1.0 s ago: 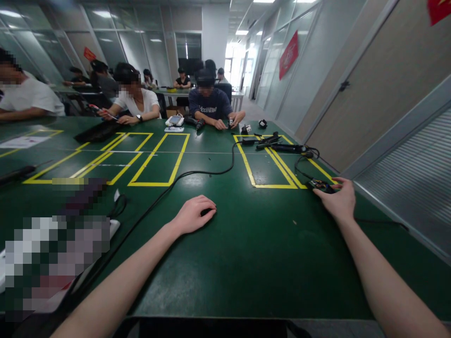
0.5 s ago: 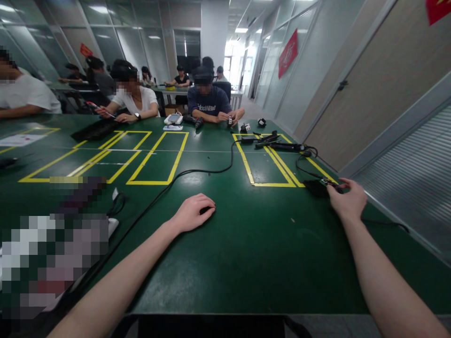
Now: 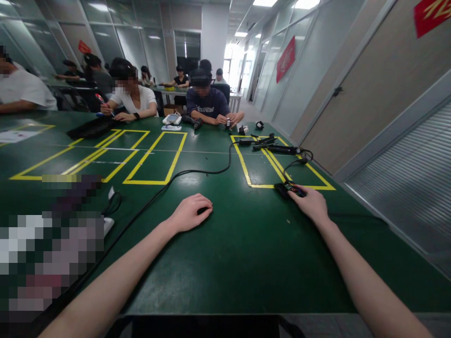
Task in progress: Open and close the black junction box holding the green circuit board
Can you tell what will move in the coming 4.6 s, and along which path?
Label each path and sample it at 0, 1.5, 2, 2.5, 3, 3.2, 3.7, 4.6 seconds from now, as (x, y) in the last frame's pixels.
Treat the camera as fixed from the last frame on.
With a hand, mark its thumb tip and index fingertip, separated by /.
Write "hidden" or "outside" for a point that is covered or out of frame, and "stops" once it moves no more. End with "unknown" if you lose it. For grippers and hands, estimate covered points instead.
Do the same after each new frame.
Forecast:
green circuit board with black cables: (292, 189) (219, 220) (219, 219) (218, 215) (217, 214) (217, 211) (219, 212) (220, 226)
black junction box base: (284, 192) (217, 236) (220, 229) stops
left hand: (232, 210)/(235, 213) (240, 227)/(239, 211) (232, 215)/(235, 210) (231, 210)/(233, 205) (224, 201)/(210, 211) (223, 201)/(207, 212) (224, 199)/(208, 211) (226, 205)/(207, 214)
right hand: (310, 192)/(313, 189) (245, 228)/(237, 215) (247, 222)/(240, 212) (254, 211)/(248, 203) (261, 206)/(275, 215) (266, 200)/(282, 212) (267, 198)/(283, 210) (265, 206)/(284, 214)

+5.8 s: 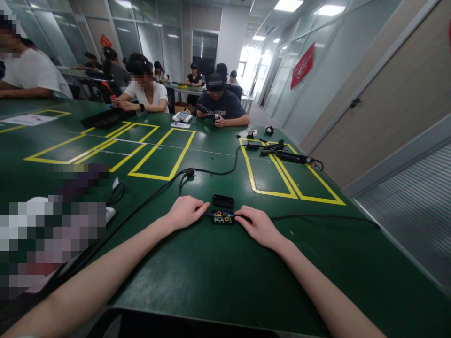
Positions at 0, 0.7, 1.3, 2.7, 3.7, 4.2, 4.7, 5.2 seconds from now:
black junction box lid: (223, 201) (223, 201) (223, 200) (225, 210) (226, 218) (226, 218) (226, 219) (229, 218)
left hand: (230, 204)/(218, 217) (234, 208)/(231, 214) (239, 211)/(240, 202) (241, 228)/(246, 201) (244, 227)/(247, 215) (244, 225)/(245, 215) (245, 226)/(252, 214) (244, 223)/(255, 216)
right hand: (256, 217)/(254, 221) (260, 219)/(255, 222) (260, 213)/(252, 206) (259, 214)/(254, 210) (251, 228)/(247, 217) (251, 226)/(245, 216) (251, 225)/(247, 217) (251, 224)/(251, 208)

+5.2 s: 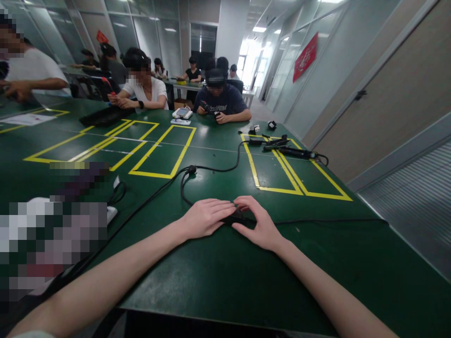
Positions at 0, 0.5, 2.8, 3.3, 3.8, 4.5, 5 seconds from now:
green circuit board with black cables: hidden hidden hidden (324, 199) (322, 197) (330, 198) (339, 197)
black junction box base: (232, 221) (232, 221) hidden (332, 201) (330, 200) (328, 200) (323, 200)
black junction box lid: (233, 216) (232, 216) hidden (333, 195) (333, 196) (330, 195) hidden
left hand: (248, 221)/(259, 214) (250, 224)/(251, 210) (240, 214)/(244, 212) stops
right hand: (255, 222)/(254, 206) (256, 223)/(255, 219) unknown

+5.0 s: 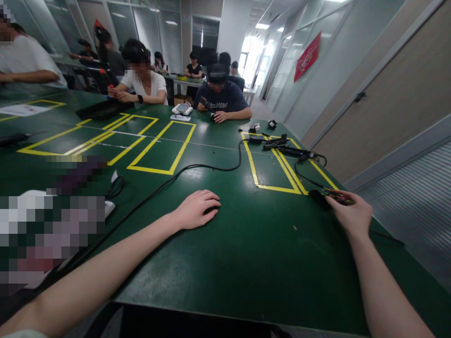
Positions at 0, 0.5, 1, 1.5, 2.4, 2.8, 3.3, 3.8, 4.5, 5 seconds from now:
green circuit board with black cables: (337, 196) (315, 197) (219, 225) (225, 216) (224, 213) (227, 211) (226, 221) (224, 220) (225, 216) (226, 216)
black junction box base: (321, 199) (308, 198) (216, 228) (221, 235) (223, 226) (223, 226) (223, 226) (224, 223) (225, 219) (227, 218)
left hand: (238, 211)/(243, 210) (238, 211)/(243, 210) (247, 236)/(238, 223) (242, 233)/(249, 212) (236, 208)/(229, 208) (236, 204)/(224, 208) (237, 225)/(227, 223) (238, 228)/(238, 217) (238, 213)/(230, 219) (241, 215)/(231, 220)
right hand: (348, 196)/(352, 194) (330, 198)/(335, 197) (243, 233)/(236, 223) (247, 220)/(242, 213) (257, 212)/(252, 200) (260, 212)/(257, 212) (255, 224)/(252, 223) (255, 223)/(252, 222) (256, 215)/(258, 223) (257, 217)/(260, 224)

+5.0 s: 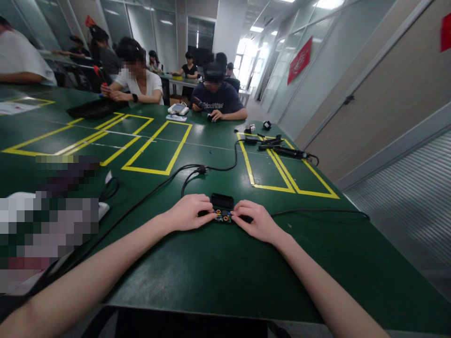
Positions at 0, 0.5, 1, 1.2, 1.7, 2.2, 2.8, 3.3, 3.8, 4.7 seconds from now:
black junction box lid: (223, 201) (223, 201) (223, 200) (222, 204) (224, 205) (224, 216) (224, 220) (225, 220) (226, 216) (225, 219)
left hand: (237, 215)/(228, 220) (235, 215)/(237, 211) (236, 214)/(241, 209) (237, 215)/(241, 213) (234, 214)/(231, 209) (235, 216)/(243, 214) (237, 227)/(241, 220) (237, 226)/(249, 215) (243, 224)/(250, 207) (247, 228)/(251, 213)
right hand: (254, 216)/(257, 224) (259, 204)/(257, 196) (253, 207)/(247, 201) (253, 208)/(249, 210) (253, 212)/(249, 200) (253, 225)/(248, 217) (249, 231)/(249, 222) (248, 225)/(248, 219) (248, 222)/(243, 213) (250, 224)/(247, 218)

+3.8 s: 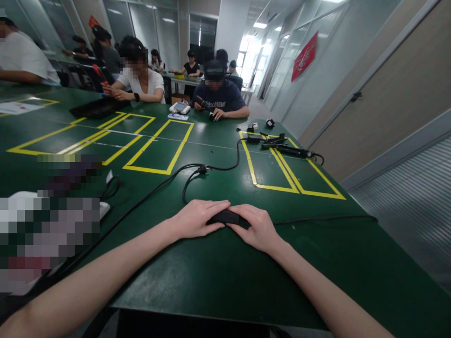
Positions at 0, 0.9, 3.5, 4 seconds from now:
black junction box base: (227, 221) (227, 224) hidden (315, 201)
black junction box lid: (227, 216) (227, 220) hidden (315, 195)
left hand: (245, 224)/(252, 207) (248, 229)/(253, 213) (239, 216)/(242, 216) (239, 216)/(241, 217)

